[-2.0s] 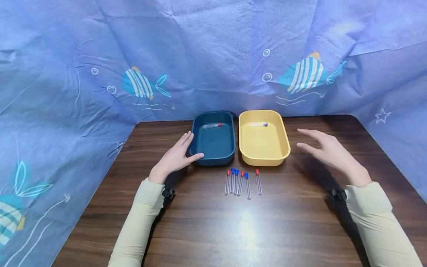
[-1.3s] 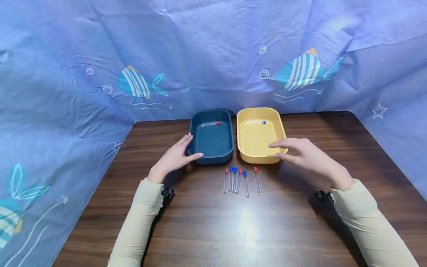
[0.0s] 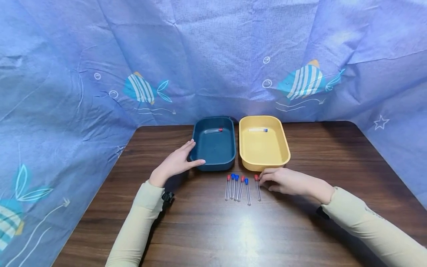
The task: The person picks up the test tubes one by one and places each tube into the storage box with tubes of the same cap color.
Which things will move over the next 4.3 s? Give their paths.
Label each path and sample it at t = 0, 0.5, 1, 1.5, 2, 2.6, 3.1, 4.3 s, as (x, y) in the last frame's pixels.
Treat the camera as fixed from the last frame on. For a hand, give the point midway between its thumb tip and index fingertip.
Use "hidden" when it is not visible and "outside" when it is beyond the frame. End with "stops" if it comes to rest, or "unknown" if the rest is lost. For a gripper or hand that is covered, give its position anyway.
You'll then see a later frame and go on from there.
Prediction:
red-capped clear test tube: (258, 188) (258, 188) (261, 188) (263, 192) (265, 192) (268, 192) (266, 189) (267, 156)
right hand: (266, 190) (263, 186) (261, 189) (267, 193) (272, 192) (276, 191) (276, 191) (279, 158)

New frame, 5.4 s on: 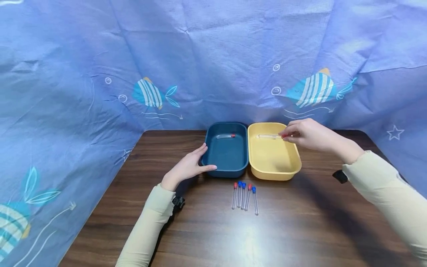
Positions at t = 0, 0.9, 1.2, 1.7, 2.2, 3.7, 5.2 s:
red-capped clear test tube: (272, 136) (240, 116) (234, 115) (226, 122) (223, 128) (225, 137) (228, 141)
right hand: (283, 139) (248, 116) (241, 116) (234, 122) (230, 126) (232, 138) (233, 127)

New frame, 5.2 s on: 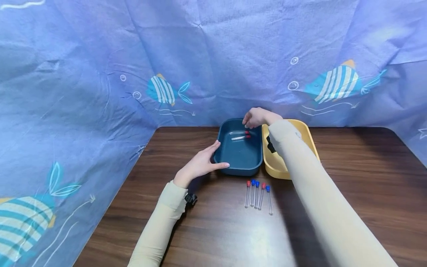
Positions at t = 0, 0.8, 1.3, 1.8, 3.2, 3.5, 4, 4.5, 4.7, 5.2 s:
right hand: (247, 124) (252, 130) (254, 134) (250, 147) (244, 191) stops

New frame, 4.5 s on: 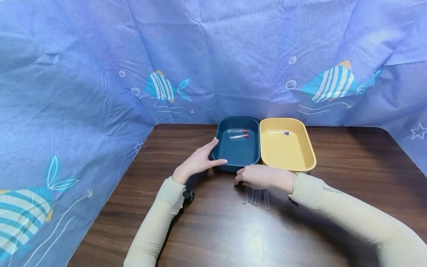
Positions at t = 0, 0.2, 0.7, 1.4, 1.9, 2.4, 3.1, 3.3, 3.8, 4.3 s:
red-capped clear test tube: (246, 193) (247, 192) (245, 192) (235, 191) (236, 188) (238, 162) (236, 134) (237, 133) (236, 141) (237, 142)
right hand: (239, 187) (243, 185) (242, 186) (241, 191) (241, 188) (246, 162) (243, 135) (244, 134) (241, 139) (242, 140)

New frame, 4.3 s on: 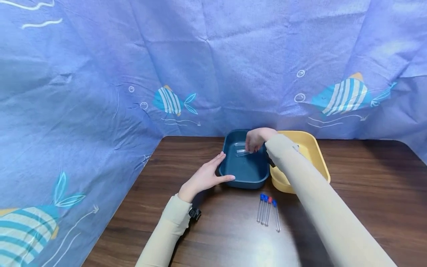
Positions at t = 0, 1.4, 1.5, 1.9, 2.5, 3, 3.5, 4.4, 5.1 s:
right hand: (250, 152) (247, 149) (246, 148) (242, 149) (244, 151) (244, 148) (250, 152) (260, 160) (266, 178)

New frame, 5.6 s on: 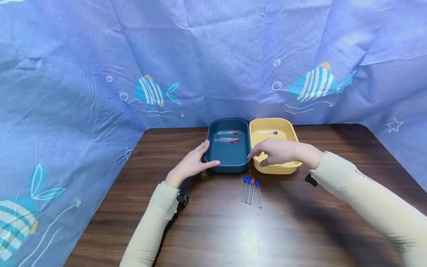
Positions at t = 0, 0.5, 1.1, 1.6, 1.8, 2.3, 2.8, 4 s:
blue-capped clear test tube: (259, 194) (259, 194) (259, 194) (259, 194) (259, 194) (258, 195) (253, 195) (250, 192)
right hand: (255, 163) (261, 169) (261, 178) (256, 186) stops

